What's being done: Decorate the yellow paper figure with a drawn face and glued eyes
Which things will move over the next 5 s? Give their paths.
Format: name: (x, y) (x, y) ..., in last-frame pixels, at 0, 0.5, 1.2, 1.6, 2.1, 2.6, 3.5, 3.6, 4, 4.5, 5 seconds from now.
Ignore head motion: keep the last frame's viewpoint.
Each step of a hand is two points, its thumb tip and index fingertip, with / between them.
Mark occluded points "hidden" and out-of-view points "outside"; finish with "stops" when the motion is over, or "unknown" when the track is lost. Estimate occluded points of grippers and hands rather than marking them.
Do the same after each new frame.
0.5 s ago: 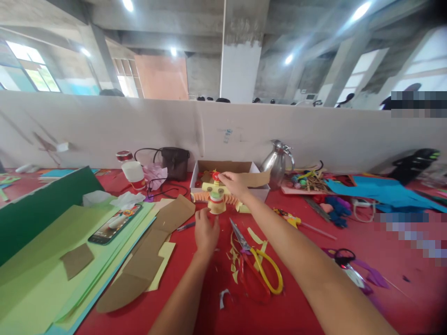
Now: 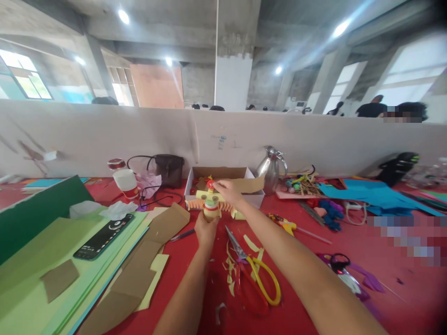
right hand: (212, 183)/(211, 190) (213, 184)/(212, 190) (214, 185)/(213, 188) (213, 185)/(212, 186) (216, 185)/(215, 184) (213, 191)/(210, 188) (211, 183)/(209, 188) (211, 183)/(210, 188) (213, 183)/(211, 184) (221, 184)/(218, 184) (221, 201)/(219, 193)

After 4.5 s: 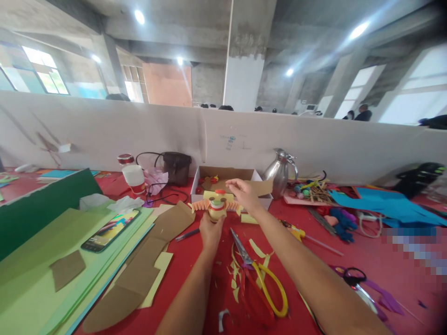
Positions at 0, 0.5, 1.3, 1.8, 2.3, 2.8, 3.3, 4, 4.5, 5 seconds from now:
right hand: (229, 185)/(226, 185) (228, 202)/(227, 193) (227, 197)/(226, 193) (227, 196)/(225, 192) (226, 197)/(224, 192) (227, 195)/(225, 193) (227, 197)/(225, 195) (226, 191)/(225, 194) (226, 189)/(224, 193) (241, 192)/(237, 190)

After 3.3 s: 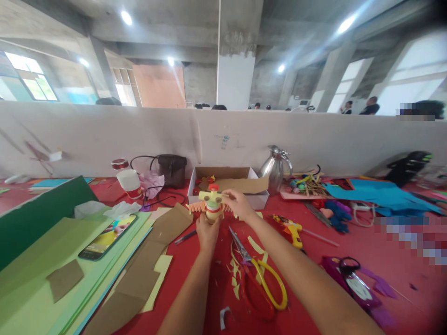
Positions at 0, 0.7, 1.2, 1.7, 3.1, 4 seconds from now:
yellow-handled and red-handled scissors bunch: (251, 265) (251, 265) (251, 265) (251, 265) (298, 285) (302, 275)
pile of yellow paper scraps: (236, 272) (236, 272) (236, 272) (236, 272) (236, 272) (255, 247)
left hand: (220, 216)/(211, 215) (220, 216)/(211, 212) (220, 220)/(207, 212) (217, 221)/(203, 213) (234, 271)/(220, 248) (271, 274)/(274, 262)
right hand: (223, 197)/(221, 195) (222, 190)/(221, 194) (222, 188)/(221, 193) (236, 191)/(233, 189) (297, 310)/(293, 287) (298, 290)/(295, 273)

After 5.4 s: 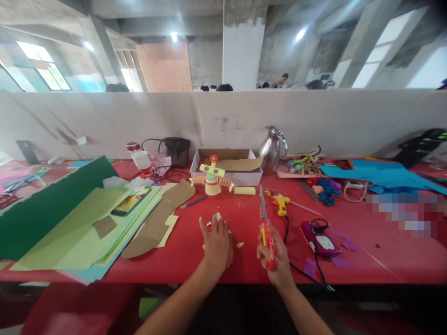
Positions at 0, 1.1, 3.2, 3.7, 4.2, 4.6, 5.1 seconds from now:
yellow-handled and red-handled scissors bunch: (265, 235) (253, 232) stops
left hand: (230, 233)/(229, 222) (167, 273)/(175, 254) unknown
right hand: (260, 244)/(265, 230) (254, 243)/(256, 224) unknown

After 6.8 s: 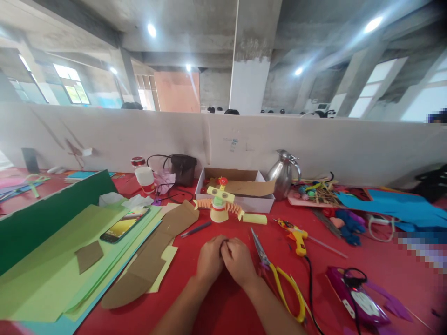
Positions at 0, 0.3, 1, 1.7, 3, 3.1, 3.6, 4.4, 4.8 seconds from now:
left hand: (223, 250)/(231, 242) (224, 249)/(232, 239) (220, 246)/(230, 241) (204, 217)/(207, 210) (207, 199)/(209, 194) (207, 199)/(209, 194) (208, 196)/(209, 191) (205, 196)/(207, 186) (212, 202)/(212, 187)
right hand: (225, 242)/(220, 254) (225, 242)/(220, 254) (222, 244)/(218, 256) (245, 209)/(241, 211) (221, 198)/(221, 194) (221, 198)/(221, 195) (221, 195)/(220, 191) (224, 192)/(222, 188) (225, 194)/(223, 188)

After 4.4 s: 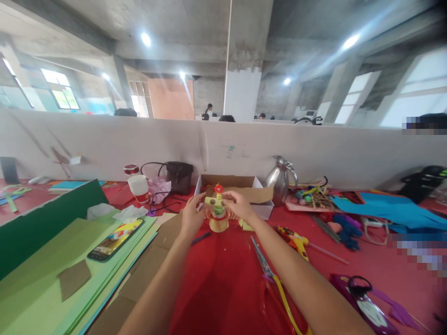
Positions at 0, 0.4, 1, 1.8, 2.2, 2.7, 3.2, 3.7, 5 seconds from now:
left hand: (204, 205)/(206, 194) (212, 211)/(212, 195) (215, 213)/(213, 196) (215, 211)/(211, 198) (214, 212)/(210, 197) (214, 213)/(209, 198) (209, 219)/(203, 201) (215, 282)/(225, 287) (217, 282)/(227, 284)
right hand: (224, 200)/(222, 196) (225, 202)/(222, 196) (227, 202)/(228, 195) (226, 204)/(226, 199) (226, 204)/(226, 198) (226, 203)/(227, 195) (230, 202)/(230, 194) (224, 276)/(218, 280) (225, 281)/(215, 268)

